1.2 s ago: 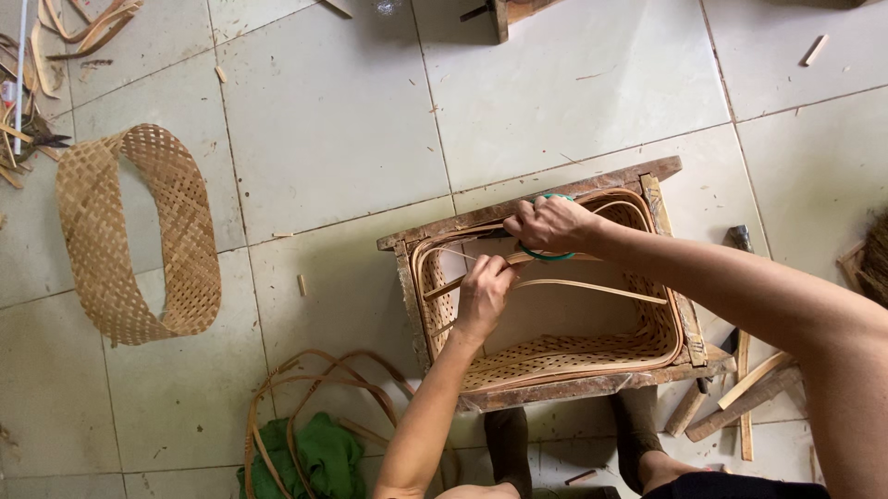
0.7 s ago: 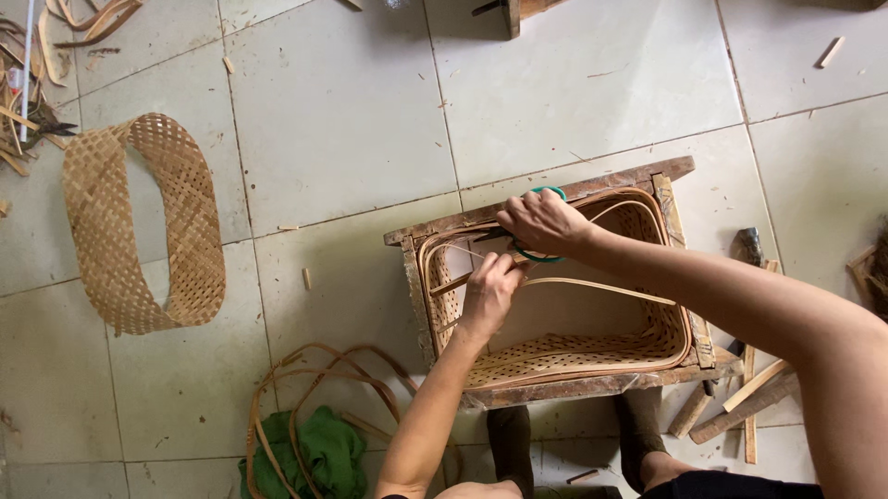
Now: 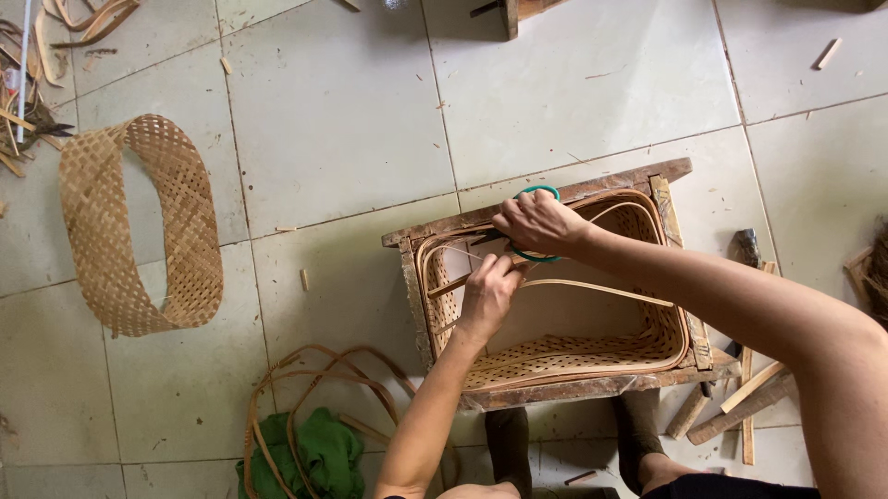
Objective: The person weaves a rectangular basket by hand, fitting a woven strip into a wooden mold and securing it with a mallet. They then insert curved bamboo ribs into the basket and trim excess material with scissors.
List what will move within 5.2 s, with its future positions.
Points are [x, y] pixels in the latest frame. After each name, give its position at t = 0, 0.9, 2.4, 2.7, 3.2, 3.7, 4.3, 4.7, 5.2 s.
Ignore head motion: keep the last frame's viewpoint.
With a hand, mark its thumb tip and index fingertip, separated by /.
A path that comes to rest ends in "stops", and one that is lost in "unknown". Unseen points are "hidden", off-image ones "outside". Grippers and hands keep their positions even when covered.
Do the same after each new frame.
green-handled scissors: [520, 230] [521, 232] [518, 234] [519, 233] [499, 232] [518, 237] stops
right hand: [510, 228]/[518, 215] [507, 224]/[515, 215] [500, 224]/[511, 214] [510, 239]/[516, 212] [483, 228]/[487, 212] [510, 241]/[519, 211] [495, 228]/[500, 216] [485, 230]/[495, 218] [494, 225]/[489, 202]

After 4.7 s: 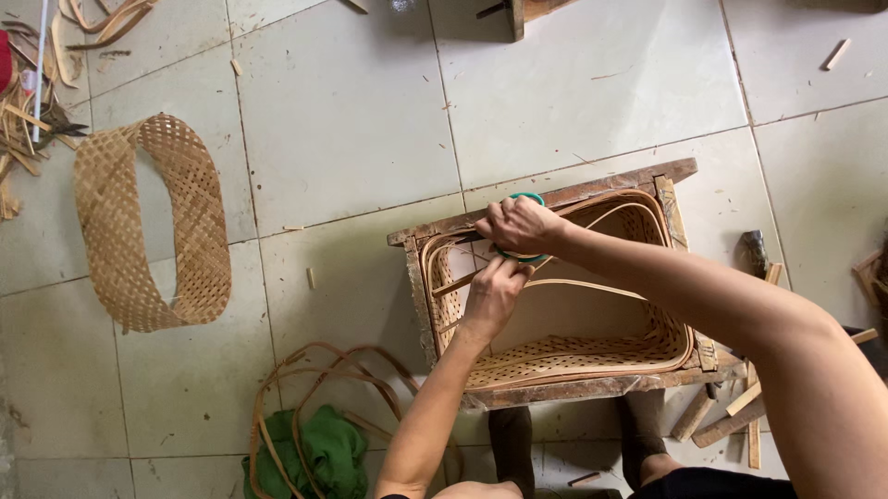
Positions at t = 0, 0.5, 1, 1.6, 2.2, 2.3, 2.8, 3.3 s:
green-handled scissors: [512, 233] [519, 232] [723, 191] [730, 234] stops
left hand: [521, 273]/[524, 269] [519, 265]/[521, 263] [517, 246]/[515, 242] [517, 245]/[512, 242] [516, 243]/[515, 232] [515, 243]/[515, 233] [542, 279]/[539, 269] [575, 398]/[576, 384]
right hand: [490, 231]/[499, 218] [499, 225]/[494, 202] [704, 193]/[739, 188] [644, 232]/[641, 199] [666, 238]/[643, 201] [658, 240]/[646, 201] [669, 276]/[671, 235] [775, 347]/[790, 333]

